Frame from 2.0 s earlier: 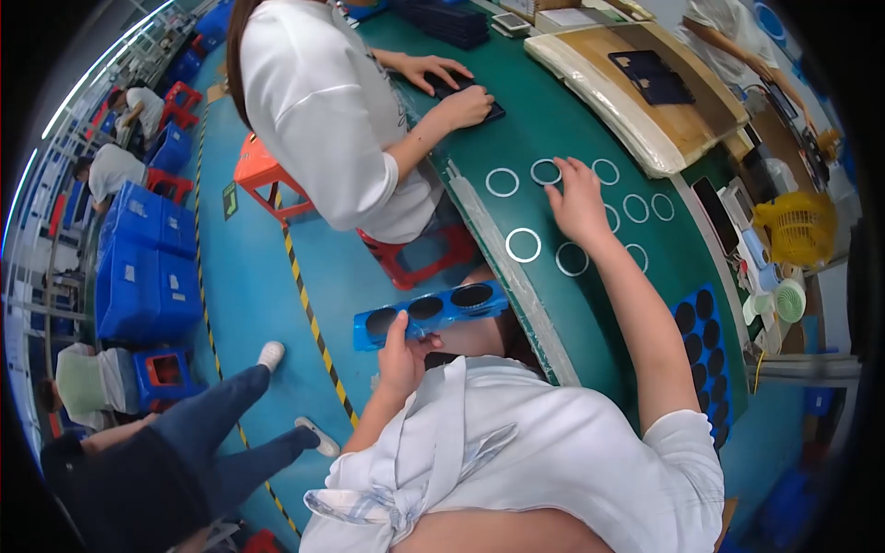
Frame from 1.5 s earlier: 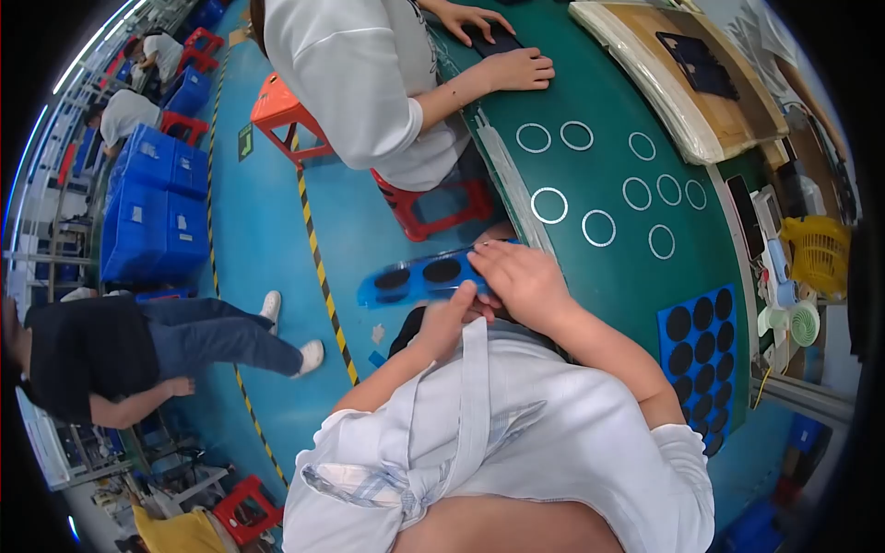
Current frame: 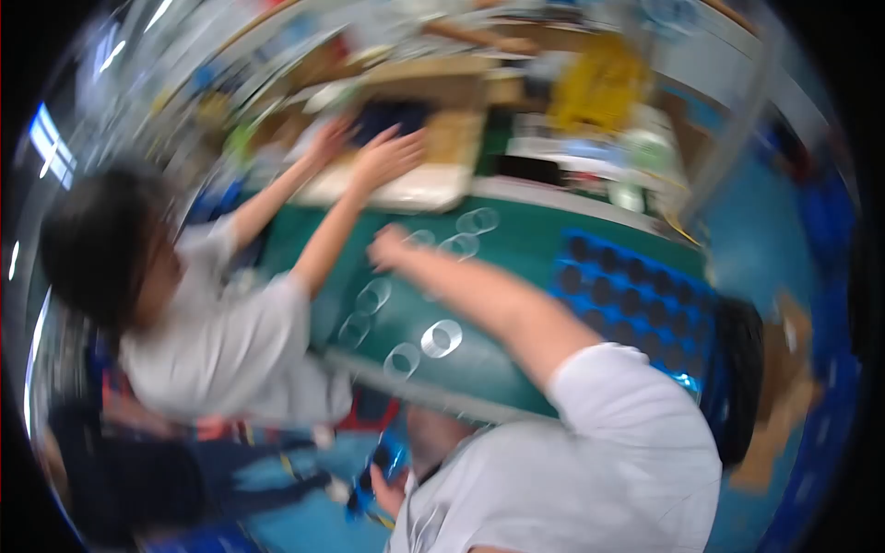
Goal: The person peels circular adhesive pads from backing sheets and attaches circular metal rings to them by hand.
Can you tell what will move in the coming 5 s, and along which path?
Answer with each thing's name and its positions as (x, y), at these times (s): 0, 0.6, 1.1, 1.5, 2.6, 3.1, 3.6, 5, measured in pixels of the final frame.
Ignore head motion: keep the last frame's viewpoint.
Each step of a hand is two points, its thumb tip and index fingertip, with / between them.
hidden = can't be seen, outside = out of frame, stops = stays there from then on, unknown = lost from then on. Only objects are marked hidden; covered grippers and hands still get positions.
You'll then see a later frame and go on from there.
blue backing sheet with black round pads: (382, 467) (395, 444) (408, 420) (376, 462) (381, 500) (380, 493) (384, 471) (394, 468)
left hand: (369, 471)/(381, 458) (376, 223)/(386, 214) (368, 382)/(383, 384) (374, 452)/(395, 450) (411, 493)/(403, 482) (393, 496)/(390, 485) (362, 529)/(394, 530) (381, 472)/(394, 460)
right hand: (369, 252)/(368, 250) (476, 349)/(466, 327) (800, 371)/(796, 367) (475, 423)/(458, 407) (421, 469)/(402, 461) (422, 470)/(403, 462) (425, 470)/(406, 472) (409, 469)/(387, 462)

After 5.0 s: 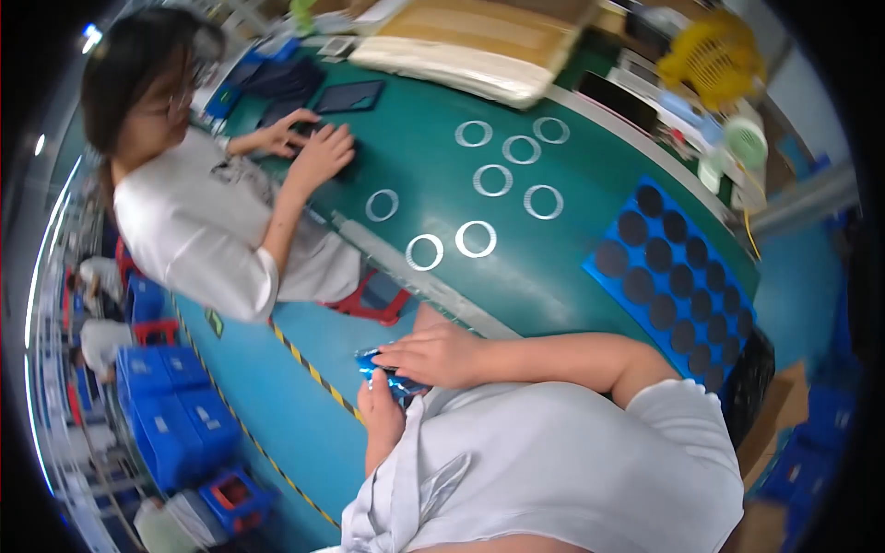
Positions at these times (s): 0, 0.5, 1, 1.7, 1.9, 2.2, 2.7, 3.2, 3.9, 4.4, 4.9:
blue backing sheet with black round pads: (387, 371) (394, 342) (356, 349) (381, 374) (375, 389) (377, 386) (373, 381) (377, 375) (345, 360) (338, 377) (343, 394)
left hand: (371, 371)/(390, 360) (348, 359)/(373, 355) (323, 356)/(350, 352) (394, 368)/(430, 378) (395, 380)/(421, 379) (397, 381)/(417, 378) (385, 383)/(411, 378) (385, 372)/(407, 367) (331, 375)/(346, 369) (331, 375)/(349, 370) (365, 366)/(389, 362)
right hand: (403, 377)/(381, 362) (418, 165)/(419, 166) (404, 351)/(373, 322) (430, 371)/(402, 361) (427, 389)/(398, 375) (423, 382)/(404, 365) (422, 369)/(400, 351) (404, 339)/(391, 335) (409, 156)/(418, 136) (398, 353)/(361, 341) (393, 376)/(361, 361)

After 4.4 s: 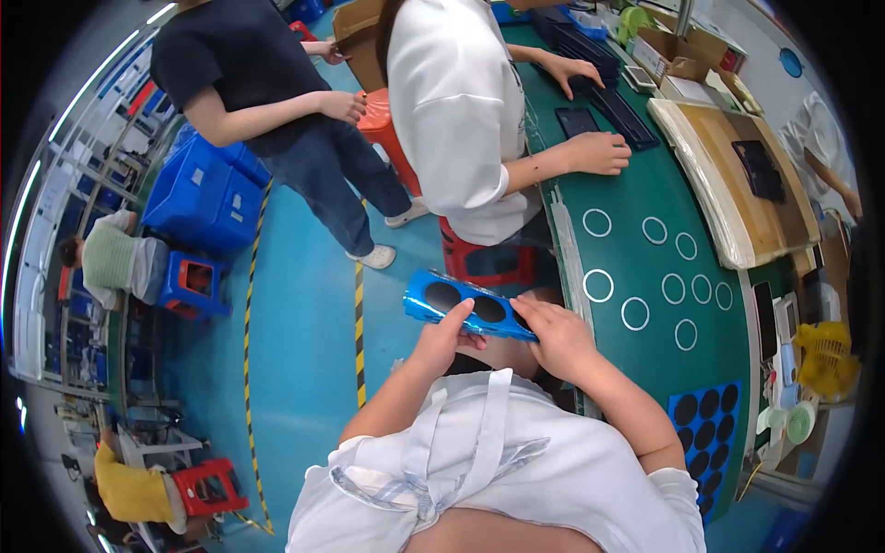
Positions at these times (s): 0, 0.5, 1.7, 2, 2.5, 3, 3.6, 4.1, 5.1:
blue backing sheet with black round pads: (467, 307) (451, 321) (459, 305) (468, 315) (457, 309) (448, 302) (471, 325) (483, 310) (467, 307)
silver metal ring: hidden hidden hidden (539, 305) (622, 252) (664, 203) stops
left hand: (466, 300)/(480, 309) (490, 318)/(507, 333) (498, 322)/(513, 330) (498, 322)/(509, 328) (479, 311)/(497, 316) (469, 302)/(488, 307) (510, 337)/(508, 327) (460, 314)/(499, 330) (404, 315)/(434, 333)
right hand: (532, 336)/(521, 301) (512, 348)/(506, 315) (523, 330)/(515, 306) (555, 290)/(534, 291) (641, 228)/(619, 240) (671, 192)/(678, 198) (529, 351)/(518, 310) (526, 335)/(513, 321) (530, 333)/(518, 311)

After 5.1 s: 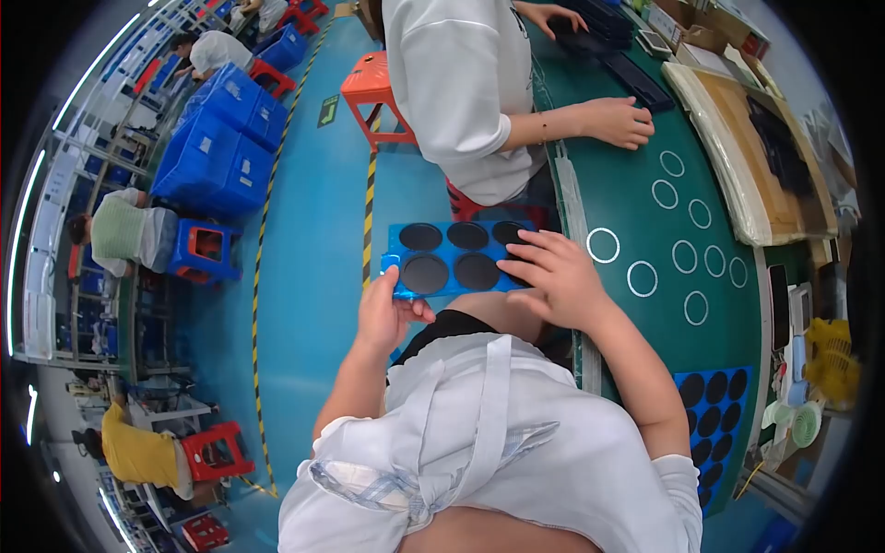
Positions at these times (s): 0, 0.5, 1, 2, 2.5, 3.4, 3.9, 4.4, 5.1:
blue backing sheet with black round pads: (456, 257) (468, 279) (475, 274) (470, 254) (476, 261) (466, 255) (458, 247) (465, 247) (445, 257)
silver metal ring: hidden hidden (507, 276) (614, 186) stops
silver metal ring: hidden hidden hidden hidden hidden (560, 252) (635, 153) (623, 145) hidden
left hand: (391, 265)/(422, 285) (461, 291)/(476, 305) (445, 271)/(467, 288) (401, 242)/(432, 265) (456, 260)/(479, 289) (433, 263)/(454, 273) (423, 249)/(446, 267) (449, 252)/(472, 281) (481, 277)/(504, 286)
right hand: (524, 289)/(511, 264) (487, 315)/(488, 272) (534, 264)/(512, 247) (518, 305)/(516, 252) (517, 295)/(510, 266) (576, 237)/(556, 227) (645, 147)/(646, 142) (532, 286)/(522, 245) (498, 307)/(506, 252)

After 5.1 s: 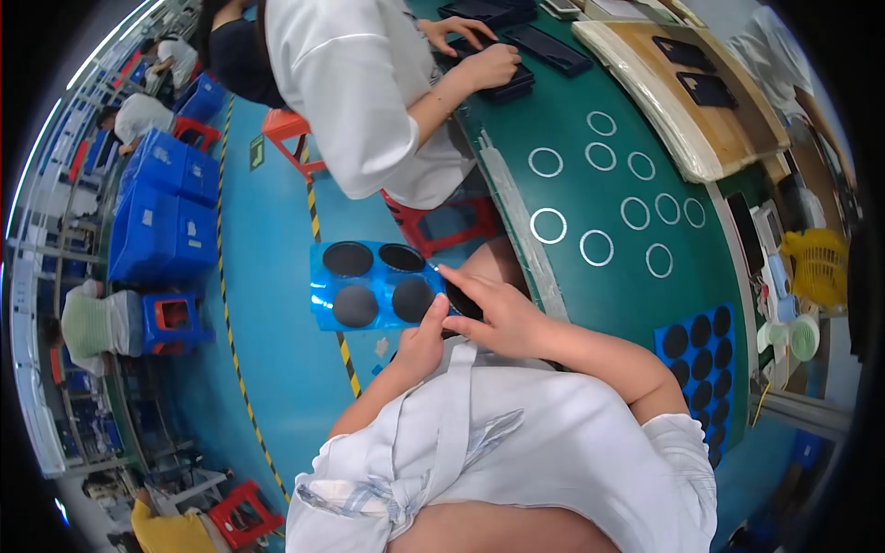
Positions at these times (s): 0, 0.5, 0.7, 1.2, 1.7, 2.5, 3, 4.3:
blue backing sheet with black round pads: (390, 286) (391, 288) (395, 282) (397, 284) (383, 298) (414, 285) (397, 274) (429, 298)
silver metal ring: hidden (565, 156) (569, 129) (538, 111) hidden hidden hidden hidden
left hand: (431, 295)/(457, 296) (408, 300)/(429, 302) (412, 299)/(431, 300) (446, 324)/(444, 310) (427, 323)/(436, 339) (386, 300)/(398, 321) (427, 300)/(458, 321) (470, 336)/(474, 329)
right hand: (453, 322)/(447, 266) (567, 138)/(556, 145) (568, 112)/(565, 118) (470, 306)/(453, 247) (441, 317)/(434, 282) (430, 338)/(428, 305) (453, 291)/(437, 282) (457, 326)/(439, 300)

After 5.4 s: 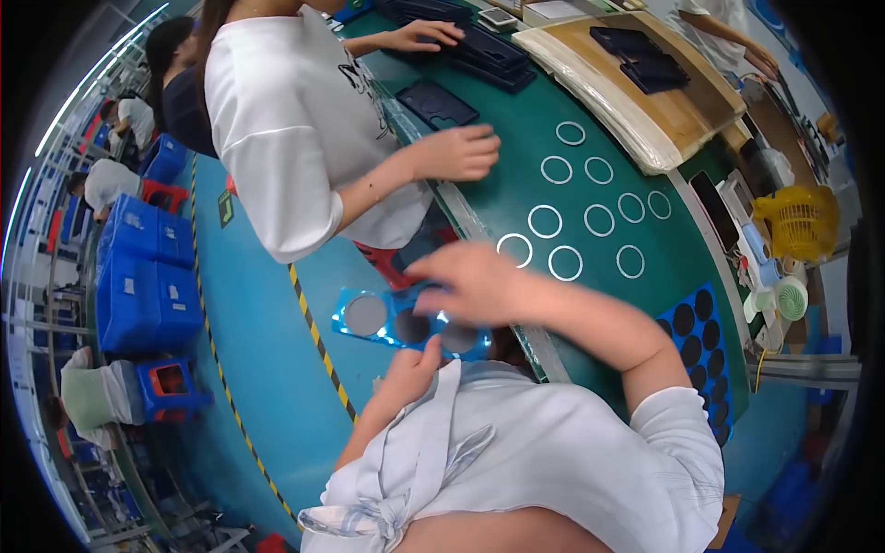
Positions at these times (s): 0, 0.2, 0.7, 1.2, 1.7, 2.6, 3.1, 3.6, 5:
blue backing sheet with black round pads: (411, 321) (412, 311) (419, 319) (393, 333) (403, 337) (553, 349) (684, 520) (664, 504) hidden
left hand: (441, 340)/(442, 351) (460, 353)/(456, 336) (369, 337)/(399, 350) (378, 341)/(402, 348) (375, 348)/(391, 366) (589, 509)/(584, 452) (643, 417)/(635, 416) (617, 374)/(641, 353) (627, 383)/(651, 368)
right hand: (437, 288)/(429, 255) (404, 355)/(390, 315) (428, 357)/(394, 326) (406, 363)/(395, 332) (433, 284)/(418, 288) (634, 436)/(680, 382) (642, 544)/(643, 542) (699, 504)/(703, 502) (659, 386)/(664, 385)

